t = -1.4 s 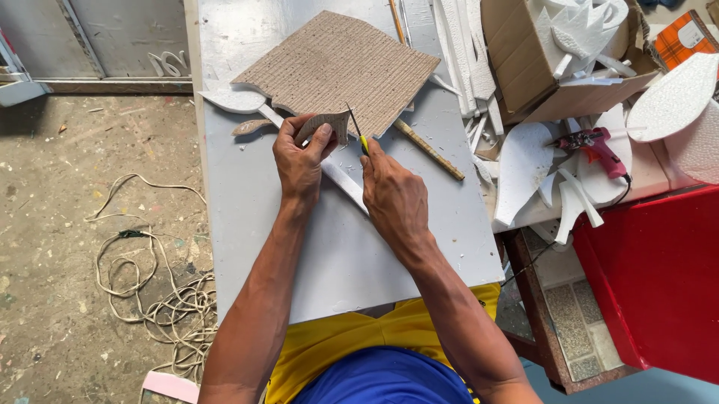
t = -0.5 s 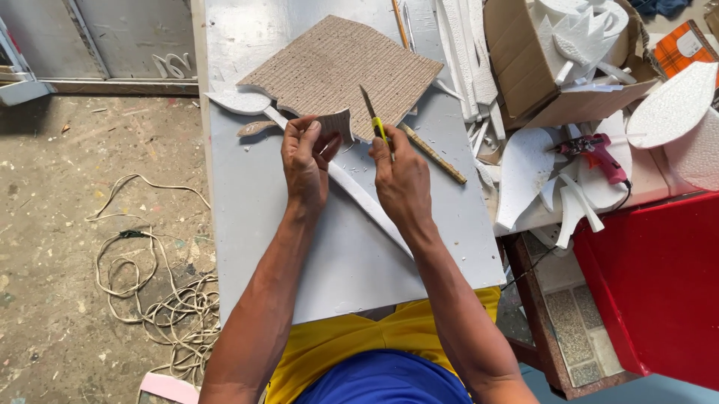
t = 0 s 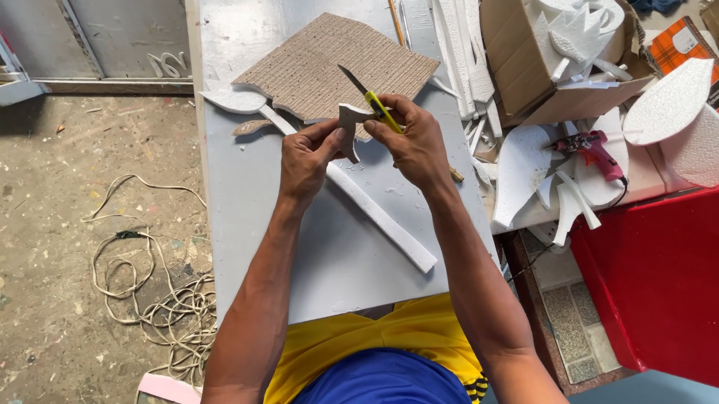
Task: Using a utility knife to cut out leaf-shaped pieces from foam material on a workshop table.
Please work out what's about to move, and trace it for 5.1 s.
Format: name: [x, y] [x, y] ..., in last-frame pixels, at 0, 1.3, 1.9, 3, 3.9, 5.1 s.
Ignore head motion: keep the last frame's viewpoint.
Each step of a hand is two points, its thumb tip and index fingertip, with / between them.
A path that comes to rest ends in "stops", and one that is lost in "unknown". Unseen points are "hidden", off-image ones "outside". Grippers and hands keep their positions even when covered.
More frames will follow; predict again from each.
small brown foam leaf piece: [349, 127] [337, 125] [338, 125] [341, 126] [343, 127] [335, 121]
yellow utility knife: [379, 108] [349, 134] [346, 130] [345, 130] [347, 135] [351, 143]
left hand: [348, 129]/[348, 116] [338, 125]/[328, 115] stops
right hand: [364, 122]/[373, 103] [355, 149]/[351, 131] [352, 145]/[349, 129] [350, 144]/[347, 132] [355, 152]/[352, 148] [357, 158]/[354, 151]

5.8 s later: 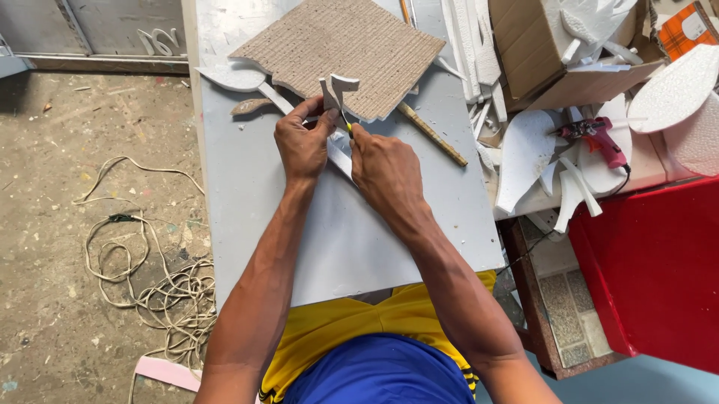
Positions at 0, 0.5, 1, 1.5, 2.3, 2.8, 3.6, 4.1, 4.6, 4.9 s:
yellow utility knife: [349, 128] [351, 140] [358, 143] [401, 123] [389, 86] [393, 132] stops
tape-wrapped blade tool: [434, 135] [434, 135] [434, 135] [434, 135] [434, 135] [415, 118] [370, 106] [364, 96] [355, 102] [355, 102]
left hand: [336, 107]/[326, 96] [335, 107]/[324, 96] [337, 107]/[324, 95] [325, 101]/[293, 74] [348, 109]/[341, 96] [342, 107]/[334, 98] stops
right hand: [355, 142]/[353, 132] [360, 156]/[358, 143] [368, 159]/[364, 151] [403, 141]/[402, 126] [384, 103]/[385, 95] [420, 132]/[428, 119] [376, 125]/[374, 114] [372, 119]/[373, 102] [367, 121]/[364, 110] [366, 118]/[364, 106]

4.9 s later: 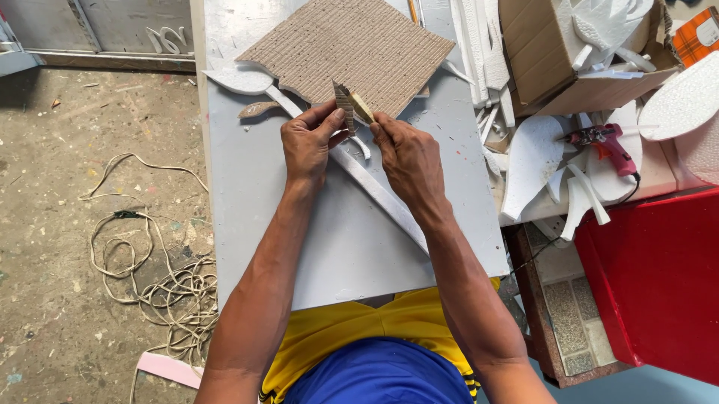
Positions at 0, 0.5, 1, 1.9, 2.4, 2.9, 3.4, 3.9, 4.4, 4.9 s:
small brown foam leaf piece: [343, 104] [343, 105] [342, 104] [336, 98] [331, 95] stops
tape-wrapped blade tool: [363, 110] [366, 111] [370, 119] [367, 136] [358, 119] [348, 115] [351, 113] [353, 116] [354, 119] [358, 124]
left hand: [347, 108]/[341, 98] [348, 108]/[340, 97] [346, 108]/[338, 99] [340, 106]/[330, 98] stops
right hand: [373, 122]/[371, 110] [373, 126]/[370, 113] [375, 134]/[373, 123] [371, 153]/[371, 144] [361, 144]/[361, 119] [355, 143]/[352, 118] [356, 144]/[354, 120] [357, 147]/[356, 122] [358, 152]/[357, 126] [358, 157]/[358, 131]

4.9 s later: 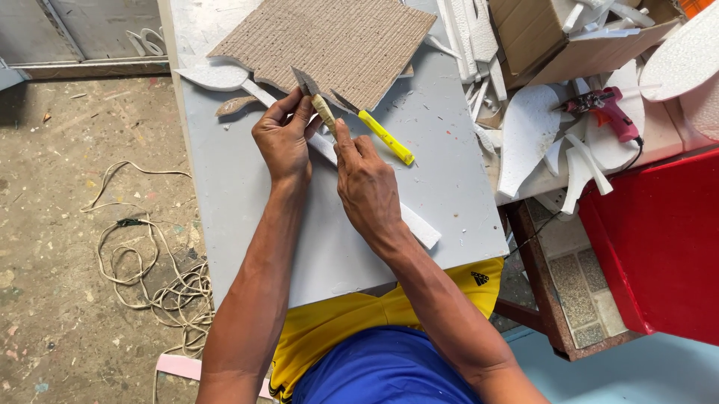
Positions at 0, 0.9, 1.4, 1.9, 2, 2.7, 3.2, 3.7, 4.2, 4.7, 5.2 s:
small brown foam leaf piece: [306, 84] [301, 88] [339, 94] [311, 91] [304, 86] [301, 85] [301, 84] [300, 86] [299, 85] [296, 86] [304, 87]
tape-wrapped blade tool: [326, 114] [339, 129] [352, 63] [342, 102] [330, 119] [328, 117] [326, 116] [327, 117] [328, 118] [328, 123] [358, 108]
left hand: [311, 96]/[301, 87] [306, 95]/[295, 88] [334, 105]/[333, 92] [316, 98]/[305, 87] [313, 96]/[302, 86] [310, 95]/[300, 87] [310, 94]/[300, 86] [309, 96]/[300, 88] [306, 95]/[298, 88] [301, 95]/[292, 88] [306, 96]/[298, 83]
right hand: [340, 148]/[338, 121] [351, 165]/[349, 138] [338, 98]/[349, 87] [356, 133]/[356, 115] [349, 147]/[346, 125] [345, 150]/[341, 124] [344, 147]/[340, 121] [347, 146]/[341, 123] [347, 147]/[343, 124] [347, 151]/[343, 128] [373, 143]/[369, 127]

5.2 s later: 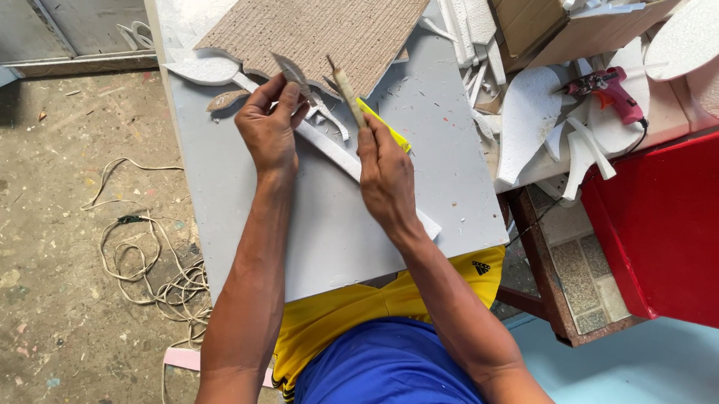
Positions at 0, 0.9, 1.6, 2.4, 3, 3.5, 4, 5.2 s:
small brown foam leaf piece: [293, 75] [324, 81] [319, 91] [309, 71] [317, 73] [323, 86] [322, 84] [330, 100]
tape-wrapped blade tool: [348, 95] [353, 54] [348, 56] [348, 107] [342, 115] [349, 117] [359, 114] [356, 141]
left hand: [295, 85]/[287, 72] [327, 90]/[316, 77] [315, 85]/[308, 81] [307, 92]/[299, 70] [319, 100]/[302, 61] [324, 110]/[306, 66] [321, 111]/[306, 69] [323, 127]/[322, 89]
right hand: [364, 131]/[360, 115] [350, 95]/[359, 87] [335, 103]/[353, 100] [366, 138]/[360, 113] [365, 141]/[356, 124] [368, 146]/[358, 131] [376, 145]/[364, 131] [379, 170]/[369, 146]

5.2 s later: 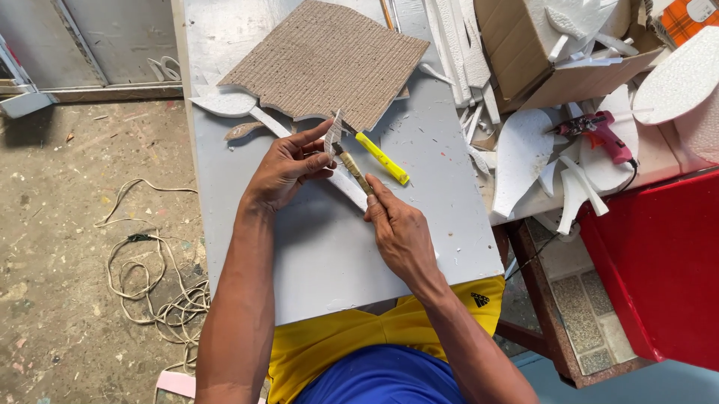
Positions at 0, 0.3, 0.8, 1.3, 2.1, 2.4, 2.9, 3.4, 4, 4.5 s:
tape-wrapped blade tool: [355, 172] [351, 176] [351, 178] [349, 180] [347, 179] [341, 178] [342, 178] [356, 168] [359, 127] [358, 123]
right hand: [375, 199]/[367, 177] [365, 203]/[360, 180] [364, 207]/[359, 184] [362, 209]/[357, 185] [355, 207]/[352, 181] [348, 213]/[347, 185] [353, 212]/[351, 185] [361, 198]/[361, 175] [339, 156]/[355, 144] [360, 152]/[357, 142]

